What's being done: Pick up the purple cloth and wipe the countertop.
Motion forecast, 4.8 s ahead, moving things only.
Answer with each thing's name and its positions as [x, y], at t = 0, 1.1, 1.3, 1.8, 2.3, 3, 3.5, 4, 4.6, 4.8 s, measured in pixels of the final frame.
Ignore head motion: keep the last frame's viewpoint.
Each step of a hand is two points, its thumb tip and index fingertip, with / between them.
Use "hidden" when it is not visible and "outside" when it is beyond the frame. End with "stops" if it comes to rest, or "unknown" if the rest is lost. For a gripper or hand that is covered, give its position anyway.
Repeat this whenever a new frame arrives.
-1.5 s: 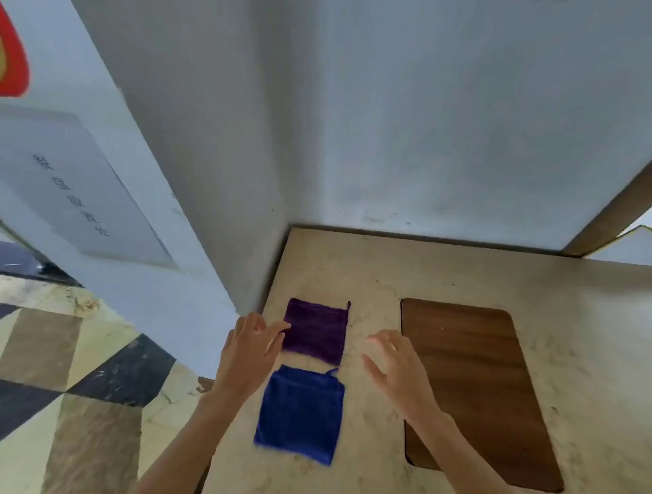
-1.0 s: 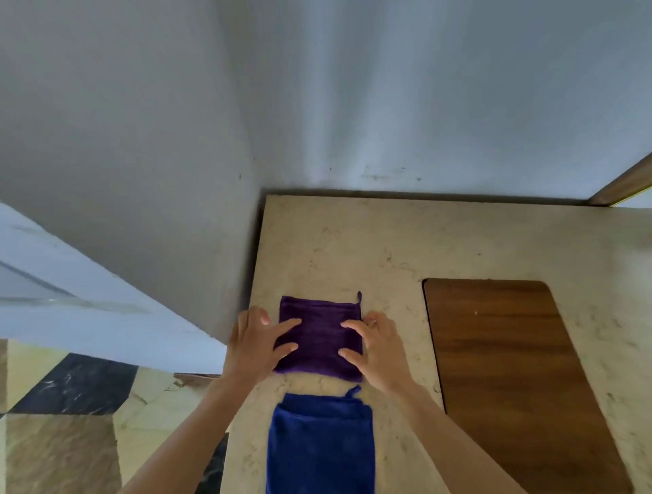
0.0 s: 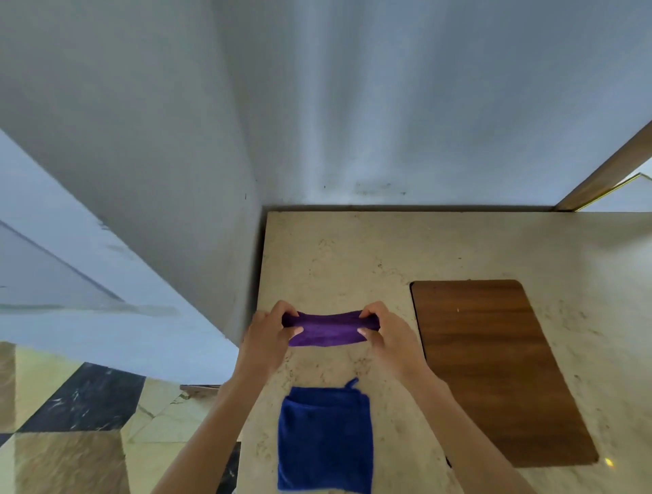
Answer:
purple cloth: [329, 329] outside outside outside outside outside outside outside outside outside
left hand: [295, 326]/[296, 319] outside outside outside outside outside [645, 358]/[622, 335] [637, 358]/[617, 334] stops
right hand: [361, 327]/[360, 317] outside outside outside outside outside outside outside/[648, 250] outside outside

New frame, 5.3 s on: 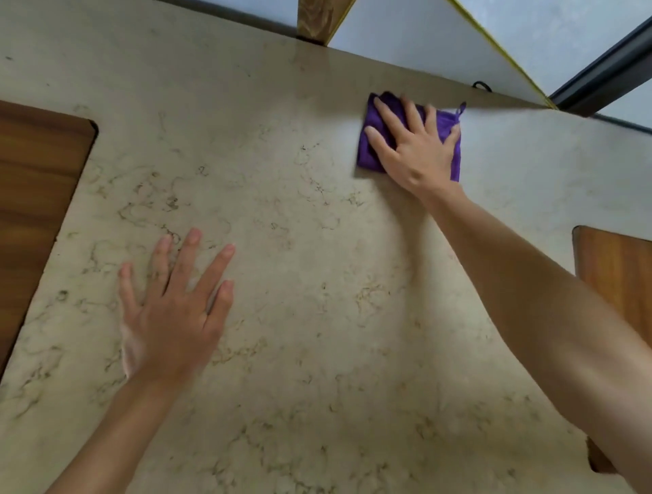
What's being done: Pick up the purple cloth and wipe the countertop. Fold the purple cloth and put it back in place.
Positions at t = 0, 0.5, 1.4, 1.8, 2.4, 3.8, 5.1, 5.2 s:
purple cloth: [410, 139] [417, 338] [364, 231] [367, 232] [370, 238] hidden hidden outside
left hand: [222, 284]/[221, 243] [223, 283]/[221, 243] [233, 272]/[234, 241] [344, 240]/[341, 204] [339, 231]/[333, 219] unknown
right hand: [372, 127]/[379, 99] [375, 337]/[385, 293] [359, 220]/[357, 195] [397, 257]/[404, 225] [420, 242]/[416, 234] unknown

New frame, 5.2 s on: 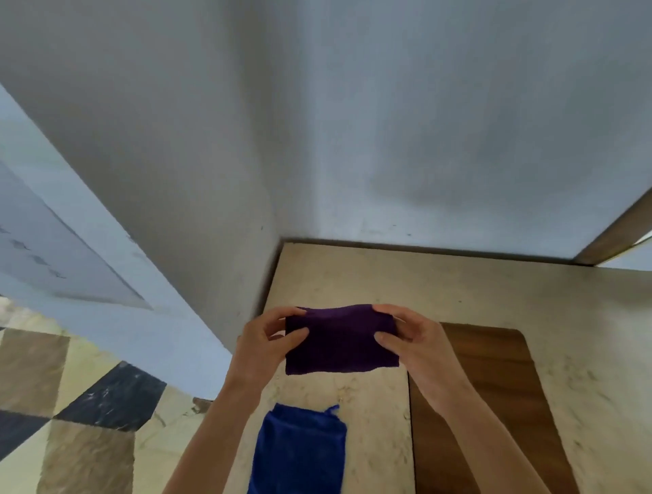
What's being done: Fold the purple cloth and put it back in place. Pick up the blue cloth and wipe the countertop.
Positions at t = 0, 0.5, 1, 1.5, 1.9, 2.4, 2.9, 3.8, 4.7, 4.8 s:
purple cloth: [341, 339] [324, 322] [322, 336] [322, 318] stops
blue cloth: [300, 453] [300, 453] [300, 453] [300, 453] [300, 453] [302, 440] [383, 422] hidden outside outside
left hand: [304, 330]/[308, 313] [299, 326]/[305, 303] [294, 342]/[291, 314] [280, 431]/[285, 412] [269, 466]/[274, 433] [265, 439]/[269, 436] [333, 378]/[343, 394] unknown
right hand: [378, 338]/[372, 310] [344, 331]/[339, 303] [338, 351]/[341, 324] [330, 434]/[329, 419] [321, 483]/[330, 451] [334, 455]/[332, 446] [443, 448]/[440, 436] unknown

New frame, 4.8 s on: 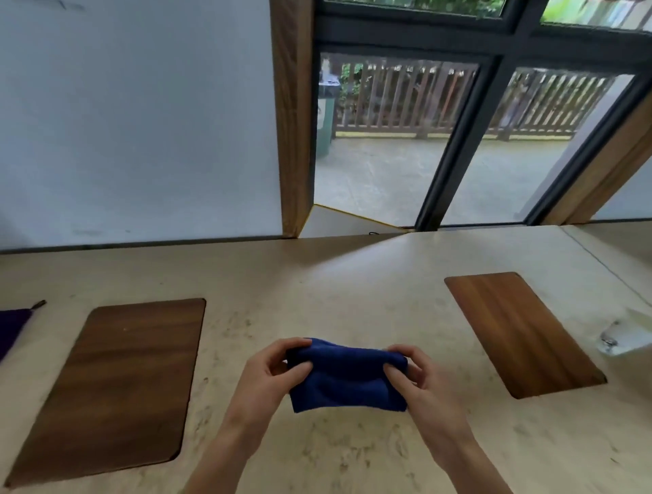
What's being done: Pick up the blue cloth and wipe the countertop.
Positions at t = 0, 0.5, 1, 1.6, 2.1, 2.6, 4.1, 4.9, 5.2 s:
blue cloth: [346, 377] [334, 383] [336, 392] [326, 433] [304, 260] [367, 445] [398, 344] [346, 364] [343, 368]
left hand: [305, 367]/[314, 344] [314, 388]/[315, 363] [282, 380]/[277, 359] [249, 378]/[246, 357] stops
right hand: [387, 366]/[380, 359] [365, 389]/[349, 365] [321, 388]/[312, 372] [288, 438]/[277, 410] [282, 260]/[279, 251] [333, 451]/[323, 423] [373, 337]/[366, 322] [322, 364]/[314, 346] [342, 352]/[336, 339]

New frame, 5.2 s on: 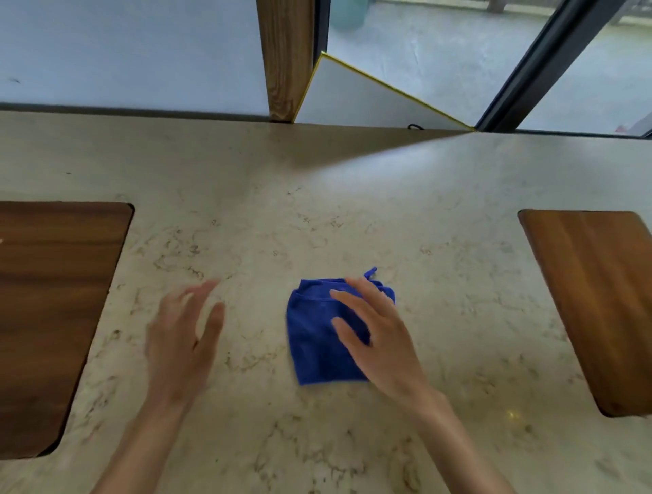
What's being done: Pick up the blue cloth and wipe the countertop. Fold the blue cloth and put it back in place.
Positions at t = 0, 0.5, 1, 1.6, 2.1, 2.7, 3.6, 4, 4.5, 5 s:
blue cloth: [337, 330] [343, 333] [343, 331] [463, 153] hidden hidden hidden hidden outside outside
left hand: [219, 305]/[217, 281] [310, 343]/[306, 310] [311, 357]/[310, 343] [282, 75]/[272, 75] unknown
right hand: [336, 320]/[329, 295] [377, 348]/[376, 318] [382, 334]/[376, 325] [600, 132]/[628, 87] unknown

